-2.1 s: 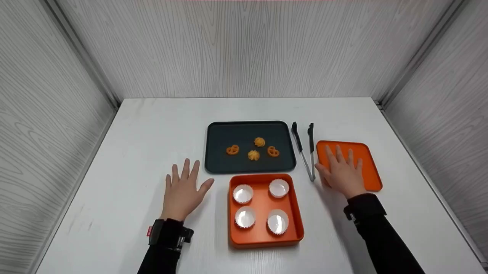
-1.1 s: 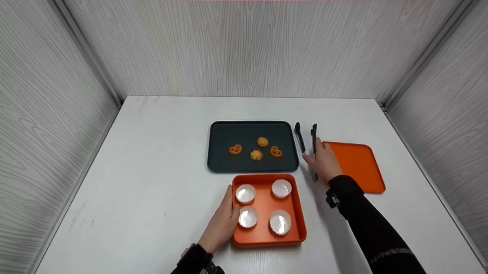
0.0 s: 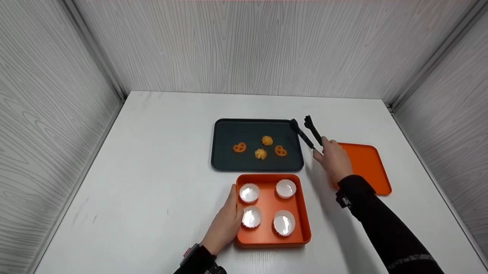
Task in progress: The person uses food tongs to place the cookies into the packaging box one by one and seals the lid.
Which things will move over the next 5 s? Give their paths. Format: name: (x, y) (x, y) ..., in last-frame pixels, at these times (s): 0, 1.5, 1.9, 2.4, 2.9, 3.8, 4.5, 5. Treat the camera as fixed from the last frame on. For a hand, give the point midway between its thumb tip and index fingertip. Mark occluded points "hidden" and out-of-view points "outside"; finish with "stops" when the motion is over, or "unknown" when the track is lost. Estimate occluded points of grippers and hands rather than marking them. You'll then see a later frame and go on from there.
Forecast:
black-tipped metal food tongs: (314, 143) (297, 147) (298, 148) (306, 152) (310, 155) (311, 160) (308, 192) (301, 195)
pretzel-shaped cookie: (281, 151) (280, 150) (281, 149) (282, 150) (283, 151) (282, 151) (282, 186) (283, 189)
right hand: (314, 143) (304, 145) (306, 148) (310, 153) (313, 157) (323, 163) (322, 191) (318, 194)

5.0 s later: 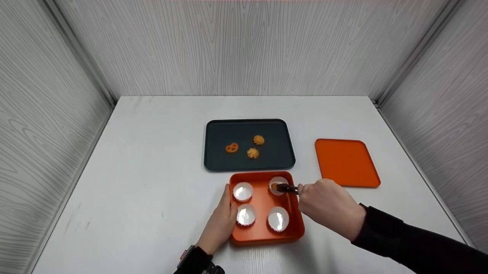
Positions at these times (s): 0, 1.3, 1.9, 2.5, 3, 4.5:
black-tipped metal food tongs: (293, 190) (288, 184) (295, 164) (284, 158) (273, 156) (281, 156)
white paper baking cup: (278, 186) (267, 186) stops
right hand: (309, 189) (301, 179) (304, 165) (286, 158) (277, 161) (284, 156)

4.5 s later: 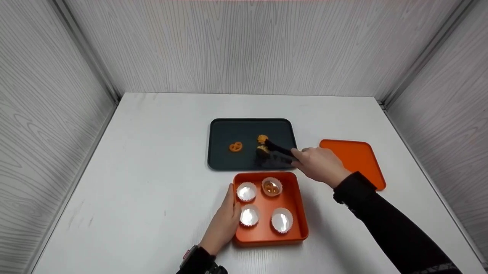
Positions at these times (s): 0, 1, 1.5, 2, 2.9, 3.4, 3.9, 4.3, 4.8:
black-tipped metal food tongs: (286, 156) (285, 179) (276, 190) (275, 192) (275, 192) (278, 191) (294, 163) (291, 153) (283, 147)
flower-shaped cookie: (262, 148) (253, 170) (247, 186) (246, 188) (246, 190) (248, 195) stops
right hand: (289, 157) (291, 180) (283, 190) (279, 191) (278, 192) (283, 190) (298, 164) (296, 155) (289, 151)

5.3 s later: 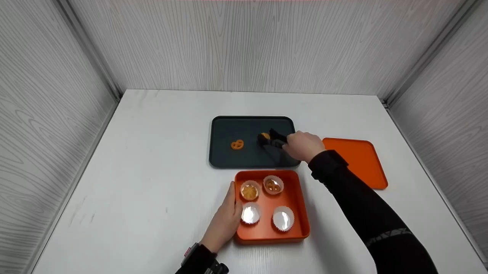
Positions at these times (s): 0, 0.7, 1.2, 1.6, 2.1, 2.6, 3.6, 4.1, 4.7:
black-tipped metal food tongs: (280, 142) (278, 140) (282, 142) (287, 144) (291, 148) (296, 154) (314, 205) (311, 215) (305, 210)
round swirl cookie: (265, 136) (266, 135) (266, 137) (269, 138) (271, 139) (269, 143) (283, 198) (282, 212) (280, 207)
right hand: (286, 146) (284, 144) (287, 146) (292, 148) (294, 148) (300, 157) (325, 207) (323, 216) (316, 211)

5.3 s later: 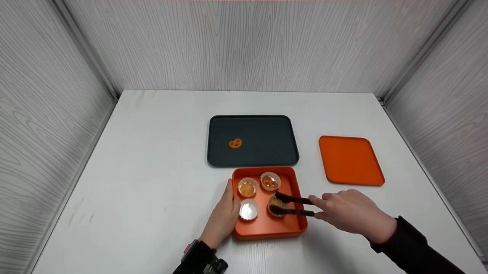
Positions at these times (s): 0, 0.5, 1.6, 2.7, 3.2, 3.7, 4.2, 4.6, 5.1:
black-tipped metal food tongs: (302, 206) (305, 202) (277, 153) (265, 149) (259, 146) (254, 143) (253, 143) (256, 143) (243, 141)
pretzel-shaped cookie: (235, 143) (235, 143) (235, 143) (235, 143) (235, 143) (237, 141) (236, 142) (225, 138) (225, 138)
right hand: (311, 207) (315, 203) (281, 151) (266, 149) (261, 145) (257, 142) (259, 145) (263, 145) (248, 147)

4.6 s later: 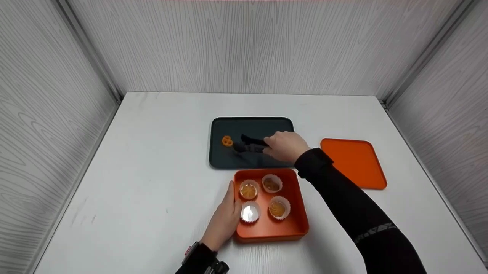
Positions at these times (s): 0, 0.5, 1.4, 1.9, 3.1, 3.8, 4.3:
black-tipped metal food tongs: (258, 145) (245, 144) (238, 141) (252, 146) (276, 156) (289, 186) (282, 211)
pretzel-shaped cookie: (227, 141) (227, 141) (227, 139) (238, 145) hidden (256, 178) (251, 207)
right hand: (265, 147) (250, 149) (244, 144) (259, 149) (280, 155) (298, 188) (289, 211)

